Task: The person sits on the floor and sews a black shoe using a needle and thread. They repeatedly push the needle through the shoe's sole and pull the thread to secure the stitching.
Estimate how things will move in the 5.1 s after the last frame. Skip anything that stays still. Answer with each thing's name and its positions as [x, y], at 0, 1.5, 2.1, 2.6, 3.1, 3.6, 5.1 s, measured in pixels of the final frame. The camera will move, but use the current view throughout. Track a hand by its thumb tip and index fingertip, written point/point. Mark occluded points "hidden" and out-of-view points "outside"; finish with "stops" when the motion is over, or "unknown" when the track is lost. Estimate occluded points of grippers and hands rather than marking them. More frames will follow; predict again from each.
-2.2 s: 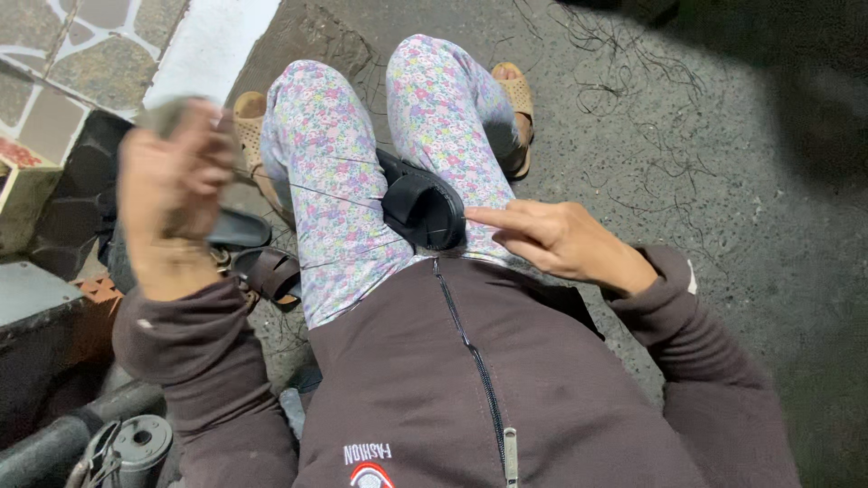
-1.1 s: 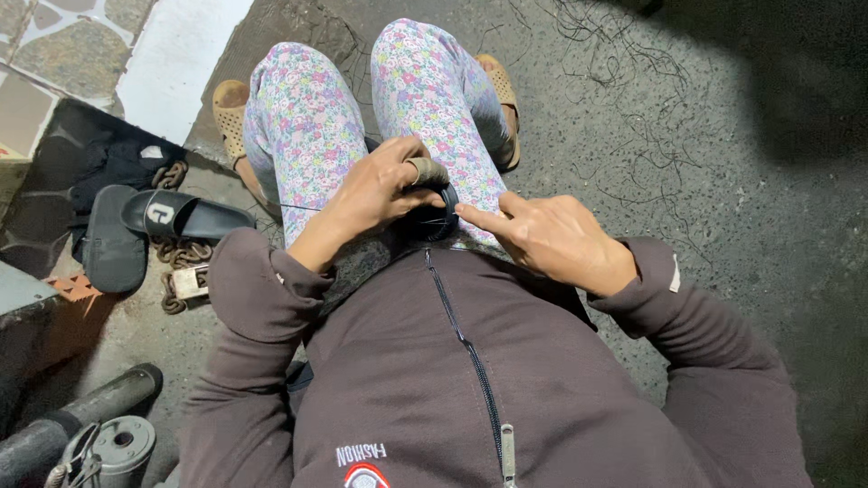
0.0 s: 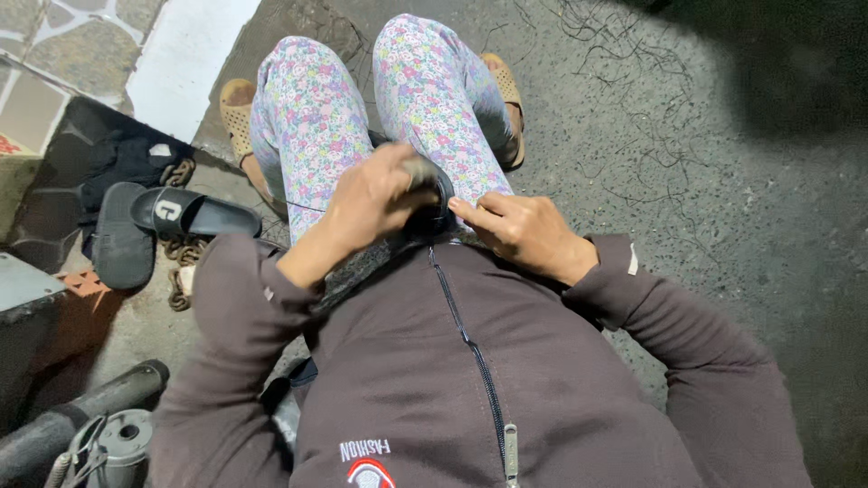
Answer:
black sandal with stitched sole: [426, 203] [411, 179] [424, 189] [413, 187] [413, 183] [412, 186] [395, 186]
wooden-handled sewing awl: hidden hidden [512, 212] [508, 229] [463, 237] hidden [495, 185]
black sewing thread: [306, 207] [319, 242] [476, 210] [466, 222] [328, 227] [324, 227] [479, 163]
left hand: [436, 200]/[413, 191] [430, 216]/[436, 207] [447, 211]/[440, 187] [416, 245]/[408, 238] [442, 232]/[439, 237] [423, 217]/[428, 220] [415, 64]/[418, 75]
right hand: [479, 219]/[454, 209] [484, 217]/[456, 208] [543, 230]/[503, 208] [477, 240]/[481, 223] [466, 243]/[454, 228] [508, 214]/[491, 206] [462, 208]/[473, 206]

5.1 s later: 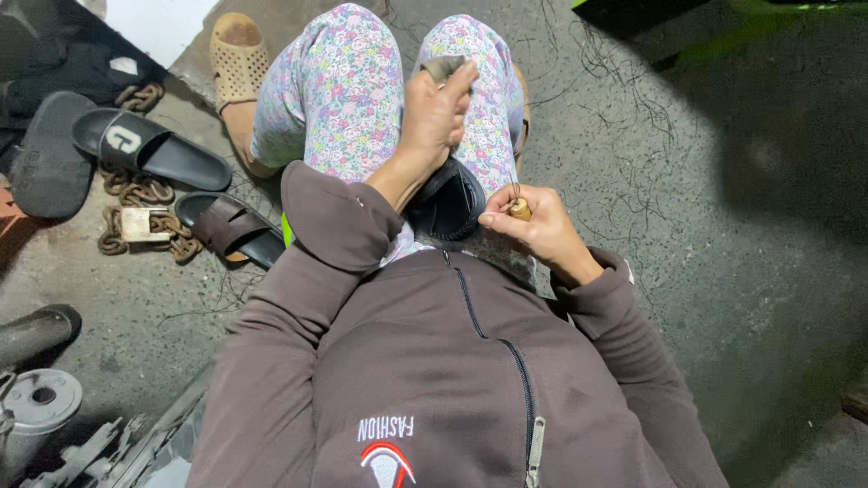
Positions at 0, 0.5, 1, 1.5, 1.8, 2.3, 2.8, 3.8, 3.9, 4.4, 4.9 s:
black sandal with stitched sole: [446, 201] [446, 201] [446, 201] [446, 201] [454, 216] [451, 219] [445, 222] [442, 180] [442, 177] [450, 194] [465, 197]
wooden-handled sewing awl: [519, 207] [566, 214] [530, 217] [497, 220] [478, 221] [482, 224] [475, 227] hidden hidden [478, 222] [543, 262]
black sewing thread: [513, 183] [563, 191] [349, 171] [361, 191] [316, 192] [316, 192] [316, 192] [342, 212] [336, 212] [332, 212] [503, 239]
left hand: [476, 67]/[474, 77] [465, 227]/[475, 227] [249, 58]/[253, 76] [352, 95]/[352, 63] [471, 204]/[447, 181] [478, 207]/[450, 184] [476, 210]/[452, 186] [454, 225]/[458, 216] [452, 238]/[449, 216] [455, 233]/[460, 197] [450, 213]/[439, 218]
right hand: [481, 221]/[493, 222] [546, 219]/[530, 201] [515, 260]/[493, 234] [510, 245]/[487, 219] [512, 242]/[485, 219] [533, 241]/[492, 218] [497, 239]/[478, 225] [496, 234]/[479, 223] [496, 236]/[479, 223] [507, 246]/[481, 223] [513, 279]/[514, 240]

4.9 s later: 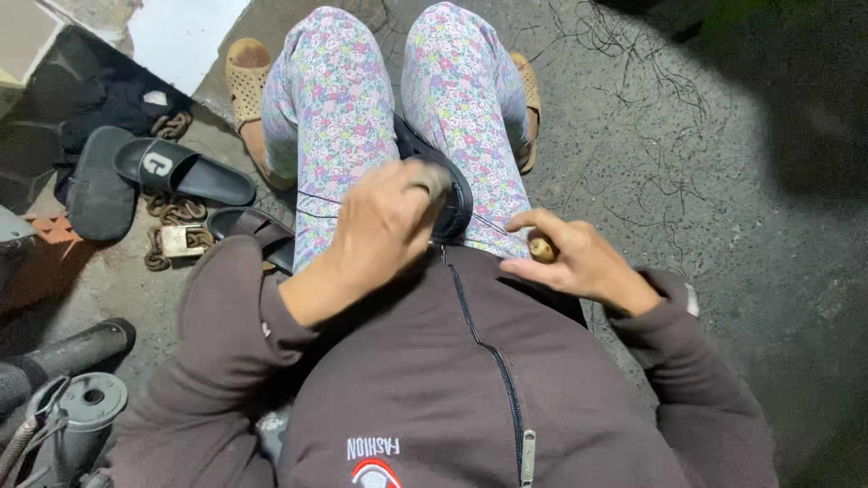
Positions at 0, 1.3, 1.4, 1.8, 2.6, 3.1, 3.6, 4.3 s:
black sandal with stitched sole: [441, 183] [432, 179] [431, 176] [430, 178] [429, 192] [429, 192] [429, 192] [439, 209]
wooden-handled sewing awl: [540, 247] [807, 155] [734, 168] [511, 207] [522, 210] [514, 214] [496, 214] [469, 215]
black sewing thread: [488, 224] [332, 201] [330, 198] [479, 191] [506, 186] [462, 214] [370, 174] hidden
left hand: [437, 203]/[426, 209] [429, 207]/[438, 195] [431, 216]/[438, 211] [432, 218]/[443, 198] [461, 81]/[462, 98] [440, 55]/[450, 84] [274, 84]/[285, 103] [446, 192]/[451, 171]
right hand: [510, 266]/[508, 226] [851, 117]/[834, 97] [732, 134]/[714, 106] [483, 210]/[482, 201] [482, 222]/[481, 223] [478, 231]/[484, 231] [506, 223]/[481, 191] [508, 225]/[474, 208]

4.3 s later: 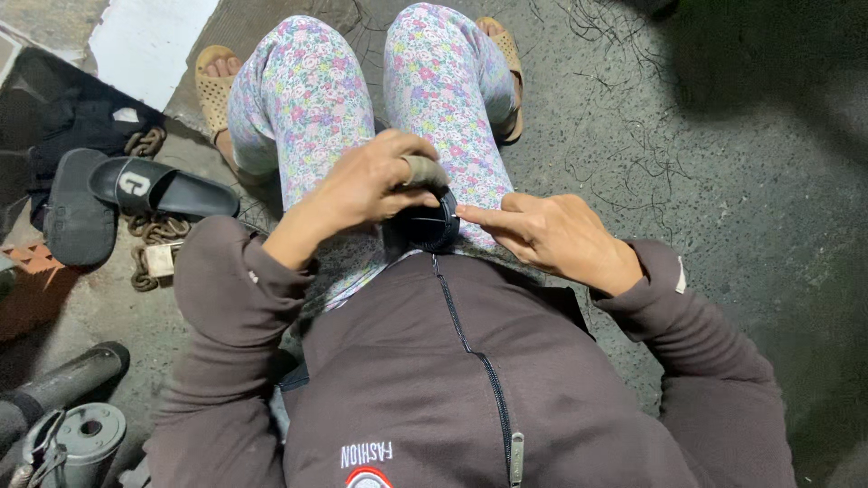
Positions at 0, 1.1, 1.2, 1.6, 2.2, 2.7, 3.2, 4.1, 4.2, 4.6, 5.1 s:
black sandal with stitched sole: [426, 217] [413, 205] [414, 208] [410, 191] [415, 216] [409, 217] [407, 186] [420, 204] [423, 205] [410, 189] [409, 188]
wooden-handled sewing awl: [457, 220] [447, 236] [446, 236] [443, 235] [439, 235] [433, 233] [456, 236] [499, 241] [496, 241] [495, 242] [454, 264]
black sewing thread: hidden [299, 216] [299, 216] [303, 222] hidden hidden [303, 233] [470, 235] [467, 237] [453, 235] [319, 224]
left hand: [431, 198]/[436, 177] [445, 223]/[439, 199] [436, 221]/[432, 201] [397, 249]/[395, 246] [421, 213]/[429, 200] [421, 213]/[411, 204] [418, 264]/[425, 259] [436, 223]/[427, 204] [423, 218]/[411, 205] [397, 256]/[391, 251] [429, 247]/[425, 251]
right hand: [497, 228]/[461, 212] [480, 246]/[456, 237] [477, 245]/[453, 235] [478, 238]/[450, 230] [476, 244]/[447, 236] [464, 240]/[442, 236] [469, 238]/[448, 235] [545, 264]/[500, 235] [526, 262]/[491, 231] [463, 250]/[465, 234] [453, 268]/[441, 257]

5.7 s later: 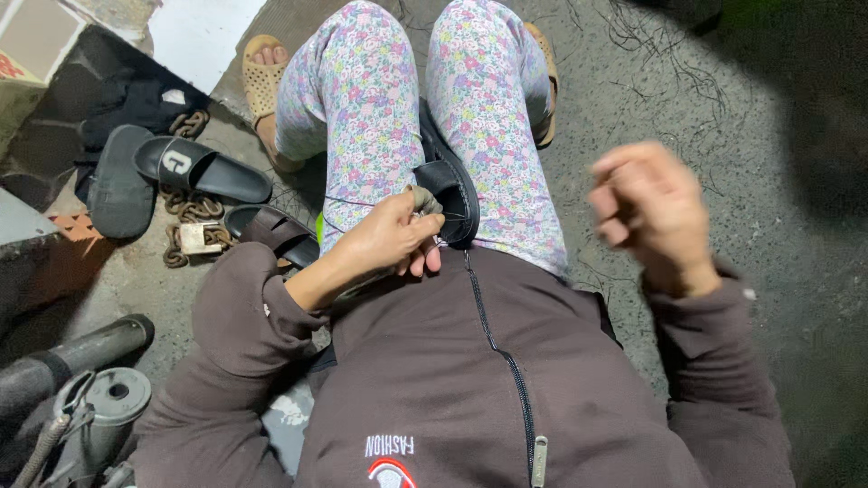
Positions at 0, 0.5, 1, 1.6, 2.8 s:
wooden-handled sewing awl: [486, 243] [484, 236] [789, 128] [512, 209] [541, 201]
black sewing thread: [355, 203] [355, 202] [747, 91] [489, 209] [494, 212]
left hand: [442, 222]/[440, 226] [450, 223]/[450, 227] [446, 199]/[451, 187] [456, 234]/[458, 226] [451, 146]/[453, 156]
right hand: [588, 184]/[571, 177] [492, 243]/[492, 245] [839, 91]/[808, 65] [494, 222]/[492, 214] [500, 228]/[505, 223]

